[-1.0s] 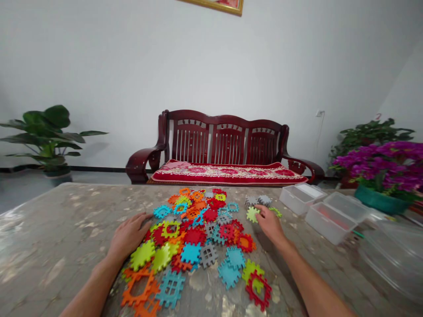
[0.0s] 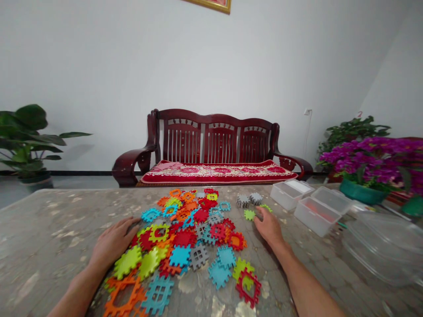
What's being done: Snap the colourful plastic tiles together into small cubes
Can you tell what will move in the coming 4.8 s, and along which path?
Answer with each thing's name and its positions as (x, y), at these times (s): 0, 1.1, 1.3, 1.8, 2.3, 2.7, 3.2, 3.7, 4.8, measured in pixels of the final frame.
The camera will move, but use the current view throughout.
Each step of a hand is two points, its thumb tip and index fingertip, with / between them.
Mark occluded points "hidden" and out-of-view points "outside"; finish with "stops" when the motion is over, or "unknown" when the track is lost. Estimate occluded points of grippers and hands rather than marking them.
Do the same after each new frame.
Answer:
light green solid tile: (249, 214) (264, 205) (265, 207) (265, 208) (266, 211) stops
lime window tile: (212, 196) (212, 196) (212, 196) (212, 196) (212, 196) (212, 196) (212, 196) (212, 199) (242, 213)
right hand: (256, 218)/(255, 208) (265, 212)/(270, 200) (269, 211)/(273, 201) (266, 212)/(273, 203) (268, 216)/(273, 206) (267, 214)/(271, 205) (224, 204)/(218, 199) (220, 204)/(214, 203) (248, 208)/(242, 203)

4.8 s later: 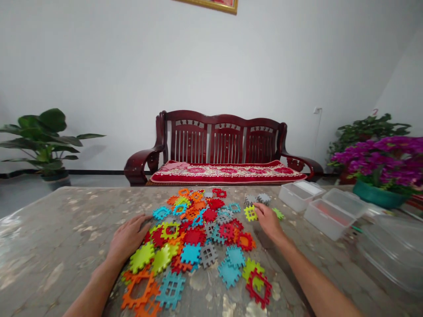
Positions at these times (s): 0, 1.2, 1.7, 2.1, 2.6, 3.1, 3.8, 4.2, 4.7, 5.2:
lime solid tile: (253, 271) (253, 271) (251, 273) (241, 228) (241, 240) (241, 236) (258, 216) stops
red frame tile: (259, 287) (259, 287) (259, 286) (245, 239) (248, 248) (249, 252) stops
right hand: (256, 209)/(250, 204) (263, 284)/(250, 258) (261, 291)/(247, 262) (251, 235)/(243, 229) (253, 240)/(242, 231) (245, 245)/(241, 231) (257, 222)/(262, 210) (257, 221)/(261, 209) (276, 215)/(285, 207) (272, 214)/(279, 205)

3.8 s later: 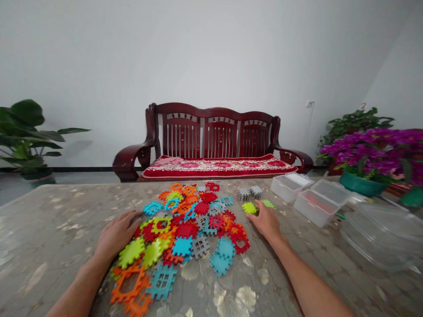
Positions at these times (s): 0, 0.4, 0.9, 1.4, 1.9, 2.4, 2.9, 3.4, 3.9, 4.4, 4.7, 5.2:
red frame tile: (240, 242) (240, 242) (240, 242) (240, 242) (240, 242) (240, 242) (240, 242) (239, 239) (270, 215) (274, 217) stops
right hand: (249, 214)/(254, 202) (249, 213)/(253, 202) (267, 207)/(276, 198) (264, 206)/(271, 197) (262, 204)/(261, 197) (236, 208)/(225, 201) (238, 208)/(232, 204) (243, 249)/(235, 229) (275, 218)/(269, 213) (273, 220)/(272, 210) (280, 221)/(274, 207) (275, 217)/(276, 205)

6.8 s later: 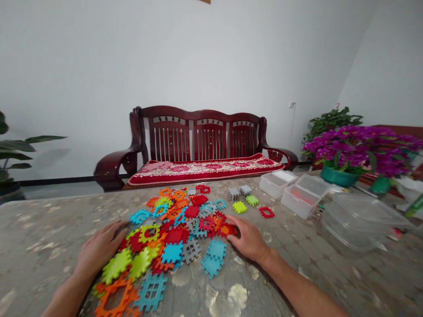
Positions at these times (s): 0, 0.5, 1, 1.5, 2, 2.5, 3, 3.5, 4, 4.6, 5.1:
red frame tile: (227, 230) (227, 231) (252, 212) (263, 216) (267, 212) stops
orange window tile: (227, 232) (226, 233) (242, 208) (251, 212) (249, 299) (249, 299) (249, 299) (251, 298) (240, 254) (222, 223) (218, 236)
right hand: (231, 237)/(225, 217) (230, 238)/(223, 219) (253, 219)/(255, 203) (265, 222)/(261, 210) unknown

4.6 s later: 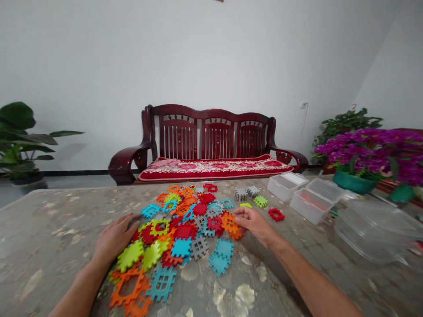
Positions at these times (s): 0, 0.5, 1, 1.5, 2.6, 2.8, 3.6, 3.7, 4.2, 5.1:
orange window tile: (229, 223) (226, 235) stops
red window tile: (227, 217) (227, 216) (229, 216) (229, 216) (235, 222) (234, 221) (279, 207) (278, 209) stops
right hand: (235, 218)/(236, 215) (232, 218)/(229, 214) (231, 221)/(229, 215) (232, 223)/(230, 216) (243, 226)/(236, 215) (239, 230)/(233, 215) (278, 210)/(283, 203) (278, 211)/(284, 204) (277, 214)/(284, 206) (274, 213)/(280, 203)

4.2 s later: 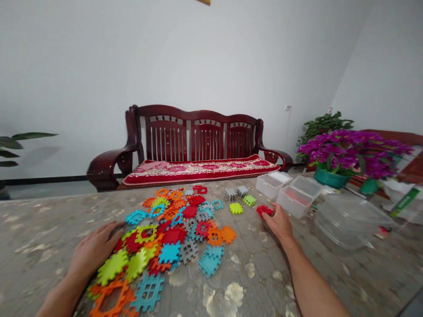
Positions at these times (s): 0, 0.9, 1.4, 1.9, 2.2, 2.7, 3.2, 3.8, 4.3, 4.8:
light green solid tile: (249, 200) (249, 200) (249, 200) (249, 200) (249, 200) (249, 200) (249, 200) (247, 197) (246, 198) (240, 193)
lime solid tile: (236, 208) (236, 208) (235, 207) (235, 205) (234, 203) (230, 199) stops
right hand: (264, 211)/(271, 204) (262, 211)/(267, 201) (232, 213)/(239, 203) (238, 210)/(241, 203) (236, 207)/(240, 202) (232, 203)/(235, 198) (230, 203)/(233, 197) (243, 201)/(248, 192) (249, 203)/(253, 198) (244, 197)/(247, 193)

